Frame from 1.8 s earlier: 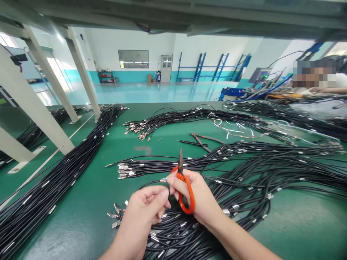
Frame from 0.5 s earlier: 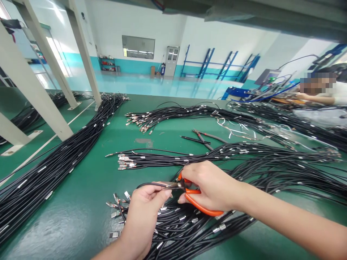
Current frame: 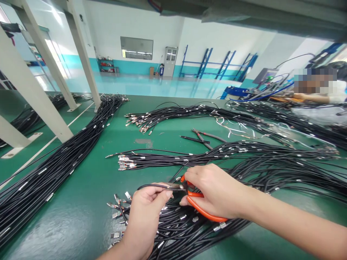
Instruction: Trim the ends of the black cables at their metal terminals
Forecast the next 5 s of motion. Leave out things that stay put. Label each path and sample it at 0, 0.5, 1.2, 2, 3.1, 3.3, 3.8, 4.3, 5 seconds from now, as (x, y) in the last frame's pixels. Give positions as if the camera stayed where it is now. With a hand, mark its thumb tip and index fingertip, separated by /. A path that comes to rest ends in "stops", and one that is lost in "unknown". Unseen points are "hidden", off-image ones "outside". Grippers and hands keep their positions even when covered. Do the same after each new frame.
orange-handled scissors: (192, 193) (194, 194) (193, 193) (193, 194) (185, 173) (183, 174) (187, 175) (187, 172) (171, 199)
black cable with metal terminal: (153, 186) (154, 185) (154, 185) (154, 186) (167, 174) (162, 176) (164, 179) (164, 177) (114, 184)
left hand: (173, 189)/(174, 187) (174, 190)/(175, 189) (174, 190)/(175, 192) (174, 190)/(176, 189) (164, 179)/(167, 180) (162, 177)/(173, 168) (165, 178)/(171, 175) (169, 178)/(172, 176) (120, 180)/(118, 166)
right hand: (181, 199)/(194, 191) (181, 199)/(197, 192) (180, 195)/(196, 190) (180, 197)/(196, 191) (171, 174)/(176, 182) (171, 176)/(172, 182) (174, 177)/(178, 184) (172, 173)/(177, 180) (181, 194)/(174, 201)

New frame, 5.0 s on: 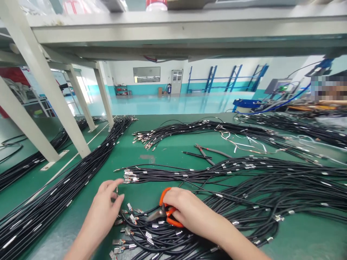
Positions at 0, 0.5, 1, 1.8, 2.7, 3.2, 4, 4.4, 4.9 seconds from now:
orange-handled scissors: (166, 211) (170, 207) (182, 176) (184, 178) (181, 180) (183, 180) (183, 182) (182, 181) (186, 181)
left hand: (122, 190)/(122, 179) (142, 216)/(144, 219) (144, 220)/(151, 220) (175, 188)/(172, 211) (171, 187)/(173, 191) (171, 188)/(171, 194) (170, 190)/(170, 186) (169, 189)/(168, 189) (173, 192)/(172, 197)
right hand: (175, 207)/(168, 213) (179, 208)/(176, 212) (184, 177)/(182, 178) (172, 175)/(173, 171) (171, 177)/(172, 175) (171, 178)/(173, 177) (172, 181)/(174, 180) (170, 182)/(173, 179) (175, 182)/(181, 184)

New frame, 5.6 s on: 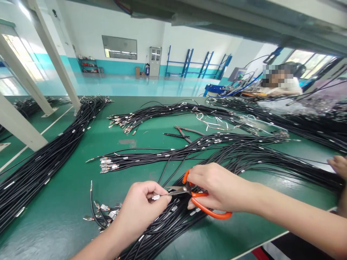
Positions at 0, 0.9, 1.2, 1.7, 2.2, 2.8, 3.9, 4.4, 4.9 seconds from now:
orange-handled scissors: (195, 194) (200, 198) (201, 198) (201, 198) (202, 199) (202, 198) (202, 196) (181, 175) (165, 162)
black cable with metal terminal: (156, 197) (157, 201) (157, 202) (157, 202) (157, 201) (156, 200) (155, 199) (160, 181) (150, 169)
left hand: (170, 197)/(169, 201) (170, 203)/(170, 207) (170, 204)/(170, 208) (171, 204)/(171, 208) (171, 204)/(171, 209) (171, 201)/(169, 206) (171, 201)/(169, 206) (164, 182)/(161, 189) (153, 172)/(153, 169)
right hand: (187, 204)/(195, 192) (192, 205)/(201, 193) (194, 202)/(205, 194) (195, 204)/(206, 195) (196, 208)/(208, 197) (194, 207)/(207, 199) (192, 203)/(209, 198) (166, 177)/(173, 182) (152, 164)/(159, 169)

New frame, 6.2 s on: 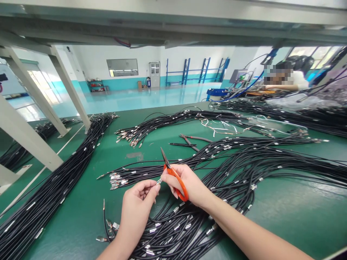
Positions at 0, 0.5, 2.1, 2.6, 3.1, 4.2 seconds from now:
orange-handled scissors: (173, 176) (178, 179) (161, 197) (167, 215) (177, 185) (178, 182)
black cable with metal terminal: hidden hidden (131, 205) (124, 221) (163, 190) (161, 190)
left hand: (161, 184)/(159, 185) (164, 188)/(162, 195) (135, 185)/(128, 172) (119, 192)/(122, 202) (169, 190)/(156, 169) (162, 192)/(163, 199)
right hand: (159, 176)/(166, 181) (164, 183)/(164, 185) (158, 201)/(161, 203) (152, 227)/(154, 224) (162, 186)/(168, 189) (162, 182)/(171, 188)

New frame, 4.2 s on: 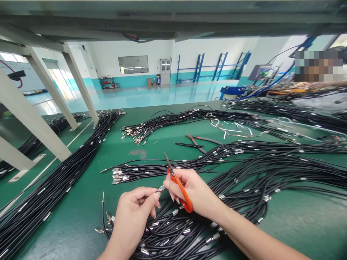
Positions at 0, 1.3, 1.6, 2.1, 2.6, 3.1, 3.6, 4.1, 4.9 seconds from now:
orange-handled scissors: (177, 183) (166, 194) (158, 158) (149, 176) (168, 170) (180, 164) (178, 167) stops
black cable with metal terminal: hidden hidden hidden hidden (151, 163) (164, 168) (163, 172) (166, 174) (166, 175)
left hand: (160, 192)/(161, 200) outside/(127, 221) (128, 258)/(129, 220) (133, 257)/(132, 218) (137, 170)/(140, 165) (164, 174)/(164, 182) (163, 176)/(165, 178) (167, 177)/(166, 187) (167, 178)/(168, 175)
right hand: (161, 182)/(170, 189) (160, 191)/(159, 195) (157, 158)/(157, 163) (158, 174)/(151, 178) (157, 171)/(162, 172) (167, 161)/(168, 163) (165, 166)/(169, 170) (164, 166)/(173, 173) (165, 164)/(173, 176)

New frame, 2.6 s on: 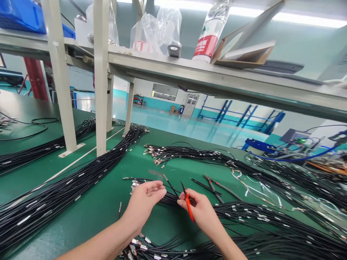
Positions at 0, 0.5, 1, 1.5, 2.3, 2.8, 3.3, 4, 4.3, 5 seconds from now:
orange-handled scissors: (188, 203) (204, 203) (202, 205) (202, 206) (202, 206) (202, 208) (203, 208) (206, 207) (206, 207) (203, 208)
black cable with metal terminal: (173, 189) (188, 200) (186, 203) (188, 207) (188, 207) (192, 208) (191, 208) (192, 208) (190, 208) (188, 207)
left hand: (168, 191)/(167, 187) (187, 206)/(184, 213) (185, 207)/(185, 209) (189, 209)/(186, 219) (189, 211)/(189, 208) (184, 213)/(198, 211) (179, 213)/(193, 212) (180, 214)/(193, 213) (186, 211)/(188, 213) (186, 210)/(187, 212)
right hand: (178, 200)/(181, 203) (193, 195)/(191, 196) (190, 198)/(191, 204) (189, 198)/(195, 209) (191, 197)/(195, 211) (191, 197)/(196, 212) (190, 198)/(195, 210) (193, 198)/(197, 209) (194, 197)/(198, 208) (190, 201)/(197, 212)

